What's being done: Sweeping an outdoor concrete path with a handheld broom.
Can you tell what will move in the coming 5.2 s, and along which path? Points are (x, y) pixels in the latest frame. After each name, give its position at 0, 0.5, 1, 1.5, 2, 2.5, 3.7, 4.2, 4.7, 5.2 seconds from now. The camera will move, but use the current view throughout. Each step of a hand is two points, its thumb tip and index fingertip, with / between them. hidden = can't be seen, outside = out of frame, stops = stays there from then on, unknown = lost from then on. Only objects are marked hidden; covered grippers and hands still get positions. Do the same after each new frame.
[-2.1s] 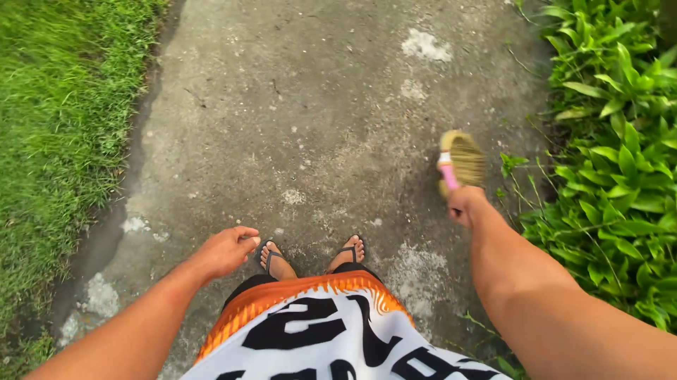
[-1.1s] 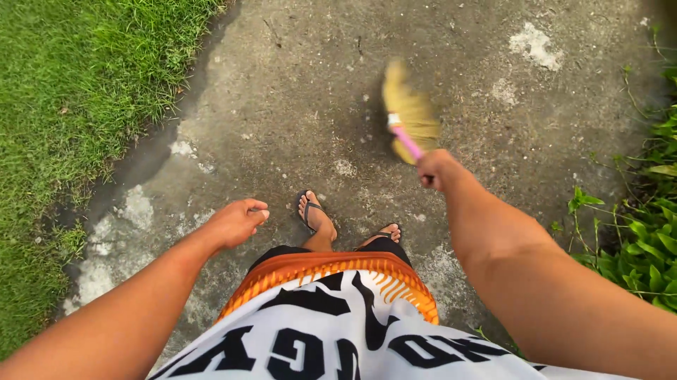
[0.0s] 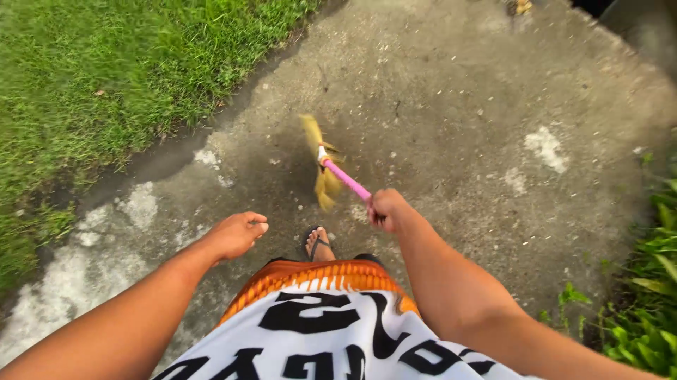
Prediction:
straw broom with pink handle: (326, 160) (522, 288) (384, 234) (344, 139) (333, 152) (475, 127) (528, 114) (362, 90) (455, 47) (410, 32)
left hand: (265, 227)/(264, 221) (290, 227)/(288, 219) (238, 203)/(241, 197) (206, 167)/(210, 165) (209, 168)/(211, 167) (294, 141)/(289, 141) (326, 111)/(320, 113) (272, 81)/(268, 84) (264, 61)/(263, 66) (296, 33)/(290, 44)
right hand: (372, 198)/(369, 204) (527, 365)/(520, 365) (382, 250)/(384, 252) (381, 225)/(383, 215) (347, 182)/(345, 184) (505, 218)/(502, 207) (538, 190)/(533, 181) (380, 122)/(380, 124) (485, 117)/(483, 116) (422, 53)/(423, 54)

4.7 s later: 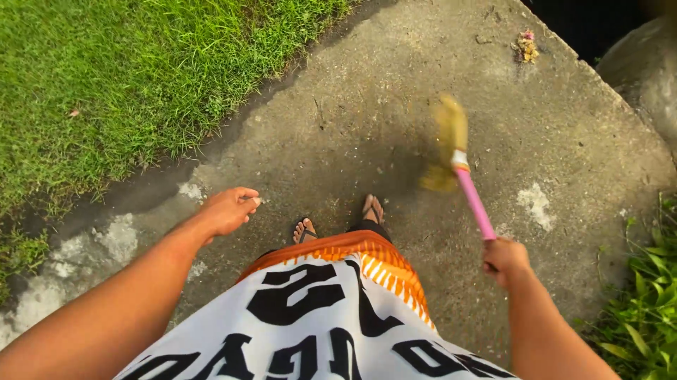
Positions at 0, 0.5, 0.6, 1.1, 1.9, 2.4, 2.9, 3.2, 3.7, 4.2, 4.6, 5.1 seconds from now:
straw broom with pink handle: (460, 163) (415, 119) (376, 97) (497, 72) (257, 101) (331, 245) (380, 298) (290, 172) (306, 195) (255, 134) (276, 157) (259, 192)
left hand: (258, 203)/(256, 195) (295, 168)/(287, 168) (316, 150)/(308, 150) (323, 144)/(313, 147) (332, 230)/(323, 231) (374, 295)/(363, 293) (383, 313)/(373, 313) (370, 289)/(360, 293) (352, 266)/(346, 270) (349, 272)/(341, 277) (324, 274)/(316, 280) (313, 271)/(308, 273)
right hand: (484, 248)/(482, 242) (426, 143)/(426, 144) (407, 125)/(409, 129) (511, 119)/(511, 121) (344, 103)/(352, 107) (386, 196)/(393, 197) (376, 234)/(382, 234) (316, 138)/(316, 137) (335, 118)/(340, 122) (324, 106)/(329, 106) (296, 109)/(300, 111) (289, 125)/(297, 123)

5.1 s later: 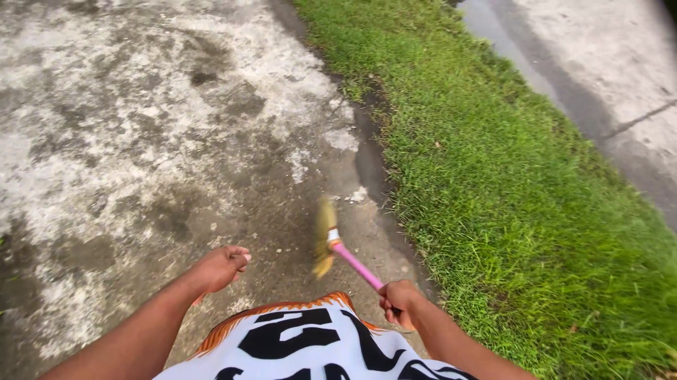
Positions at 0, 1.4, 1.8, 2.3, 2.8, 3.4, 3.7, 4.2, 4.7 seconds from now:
straw broom with pink handle: (334, 242) (336, 249) (255, 196) (232, 219) outside (320, 282) (351, 342) outside (416, 374)
left hand: (249, 259)/(249, 255) (284, 268)/(276, 286) (242, 227)/(237, 228) (233, 244)/(232, 246) outside (301, 281)/(294, 284) (350, 349)/(342, 344) outside (396, 379)/(406, 376)
right hand: (382, 289)/(382, 297) (288, 289)/(281, 291) (255, 307)/(263, 311) outside outside outside outside outside outside

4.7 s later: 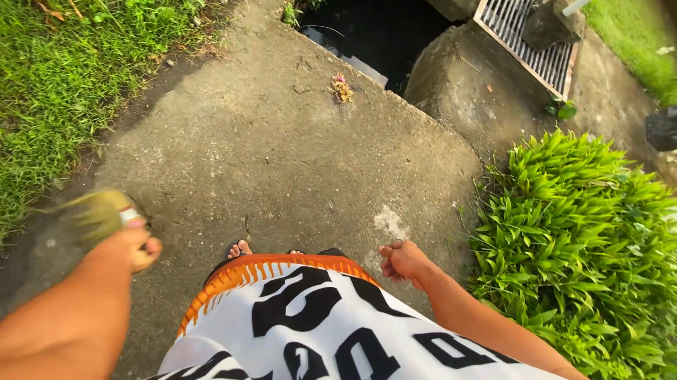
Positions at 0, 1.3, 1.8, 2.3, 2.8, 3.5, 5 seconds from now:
straw broom with pink handle: (125, 218) (340, 117) (297, 136) (405, 98) (450, 174) (411, 157) (517, 203)
left hand: (145, 234)/(137, 224) (317, 140)/(317, 146) (301, 156)/(302, 153) (400, 139)/(399, 140) (449, 153)/(440, 158) (425, 72)/(415, 80) (508, 100)/(494, 103)
right hand: (381, 248)/(379, 254) (441, 216)/(437, 222) (446, 213)/(441, 219) (447, 146)/(435, 159) (466, 232)/(465, 236) (409, 175)/(408, 177) (495, 243)/(493, 243)

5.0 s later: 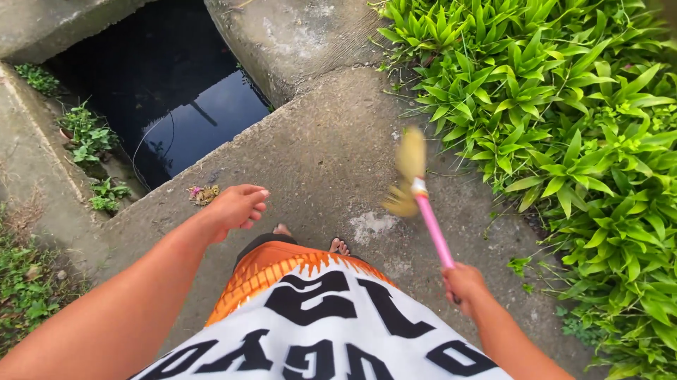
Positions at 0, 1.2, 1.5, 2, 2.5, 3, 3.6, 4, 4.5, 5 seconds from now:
straw broom with pink handle: (419, 189) (345, 64) (269, 31) outside outside outside outside outside outside outside
left hand: (266, 194)/(266, 194) (197, 71)/(202, 84) (232, 25)/(236, 40) outside outside outside outside outside outside outside
right hand: (443, 271)/(441, 274) (353, 94)/(351, 94) (333, 63)/(334, 67) outside outside outside outside outside outside outside

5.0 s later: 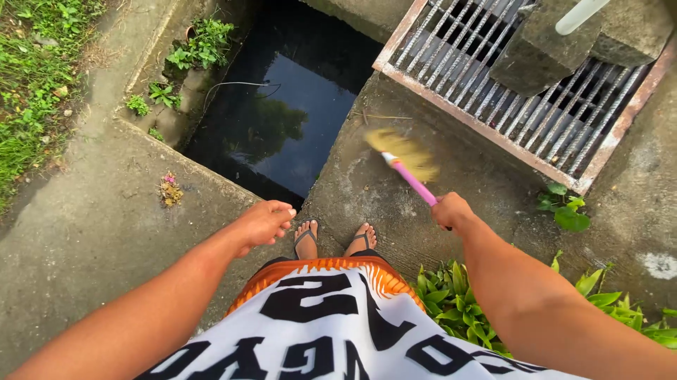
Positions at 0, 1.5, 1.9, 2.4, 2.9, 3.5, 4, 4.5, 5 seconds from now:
straw broom with pink handle: (392, 160) (402, 118) (373, 149) (364, 188) (370, 187) (343, 196) (275, 184) (280, 188) (306, 196)
left hand: (292, 211)/(291, 209) (301, 208)/(300, 206) (295, 206)/(295, 205) (249, 223)/(252, 221) (210, 227)/(218, 224) (184, 241)/(193, 237) (185, 246)/(193, 241) (185, 243)/(192, 237) (185, 247)/(192, 243)
right hand: (435, 211)/(436, 208) (459, 171)/(457, 164) (430, 238)/(429, 222) (384, 224)/(385, 223) (371, 257)/(373, 258) (349, 285)/(357, 273) (322, 259)/(327, 245) (316, 247)/(324, 237) (323, 247)/(332, 244)

